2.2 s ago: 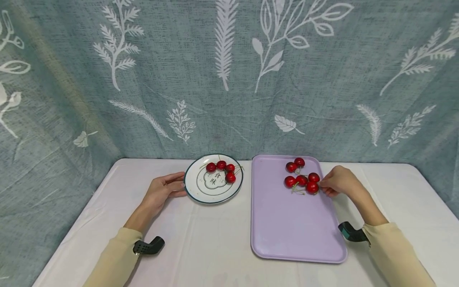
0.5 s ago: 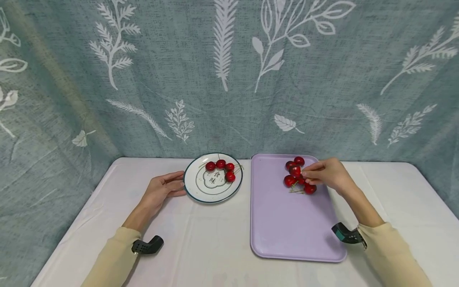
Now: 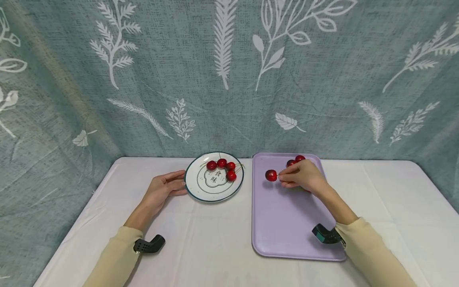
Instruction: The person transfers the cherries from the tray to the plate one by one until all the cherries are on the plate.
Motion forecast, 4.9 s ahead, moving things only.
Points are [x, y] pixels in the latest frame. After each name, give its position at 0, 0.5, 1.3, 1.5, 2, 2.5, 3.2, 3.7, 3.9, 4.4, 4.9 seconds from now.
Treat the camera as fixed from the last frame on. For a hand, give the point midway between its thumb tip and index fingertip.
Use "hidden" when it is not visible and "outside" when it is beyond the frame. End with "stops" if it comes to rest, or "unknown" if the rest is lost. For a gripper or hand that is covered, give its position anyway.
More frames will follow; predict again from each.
red cherry: [271, 175] [246, 178] [224, 183] [220, 184] [211, 185] stops
right hand: [269, 176] [245, 178] [222, 183] [219, 184] [214, 186] [214, 190] [237, 177] [281, 158] [293, 158] [295, 169] [295, 172]

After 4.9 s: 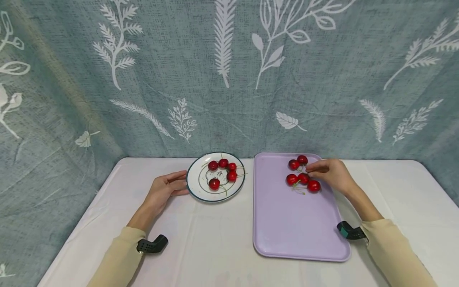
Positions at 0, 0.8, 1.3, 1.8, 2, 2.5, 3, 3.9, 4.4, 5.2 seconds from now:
red cherry: [293, 165] [293, 160] [281, 159] [260, 165] [252, 168] [232, 164] [222, 176] [217, 175] stops
right hand: [297, 170] [299, 158] [289, 157] [271, 166] [263, 168] [241, 168] [227, 175] [222, 182] [231, 178] [282, 154]

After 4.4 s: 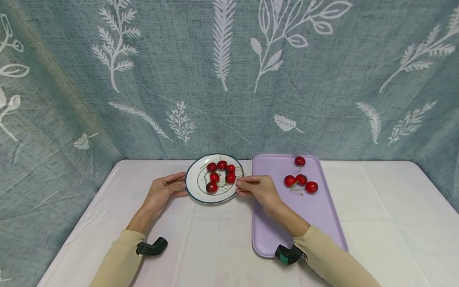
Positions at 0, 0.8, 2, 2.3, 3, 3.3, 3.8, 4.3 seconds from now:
red cherry: [300, 161] hidden [302, 161] [300, 161] [280, 149] [262, 157] [240, 166] [228, 166]
right hand: [229, 181] [281, 157] [288, 169] [289, 169] [275, 158] [258, 165] [238, 173] [226, 173]

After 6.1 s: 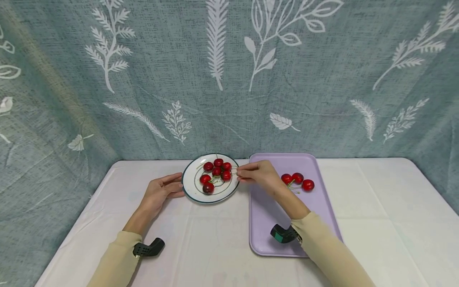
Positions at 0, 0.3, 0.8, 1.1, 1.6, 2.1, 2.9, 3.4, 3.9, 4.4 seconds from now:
red cherry: [286, 179] [286, 179] [286, 179] [286, 179] [286, 179] [287, 180] [284, 178] [273, 164] [254, 168] [232, 178]
right hand: [229, 170] [243, 168] [274, 173] [280, 182] [280, 188] [278, 191] [281, 181] [273, 170] [254, 174] [232, 182]

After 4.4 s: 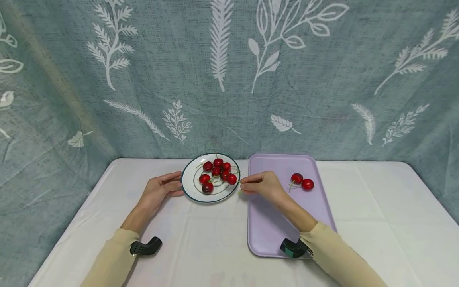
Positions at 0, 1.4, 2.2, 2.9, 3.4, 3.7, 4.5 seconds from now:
red cherry: [232, 179] [213, 180] stops
red cherry: [308, 184] [308, 184] [308, 184] [308, 184] [308, 184] [310, 179] [298, 169]
right hand: [232, 183] [212, 181] [228, 171] [272, 178] [284, 184] [291, 183] [287, 178]

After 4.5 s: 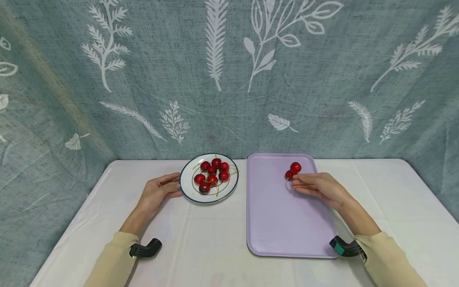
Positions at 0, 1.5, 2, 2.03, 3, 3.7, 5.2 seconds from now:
red cherry: [296, 167] [228, 180] [220, 181] [220, 181] [217, 175] stops
right hand: [285, 177] [223, 186] [214, 187] [214, 187] [214, 180] [243, 170] [280, 184]

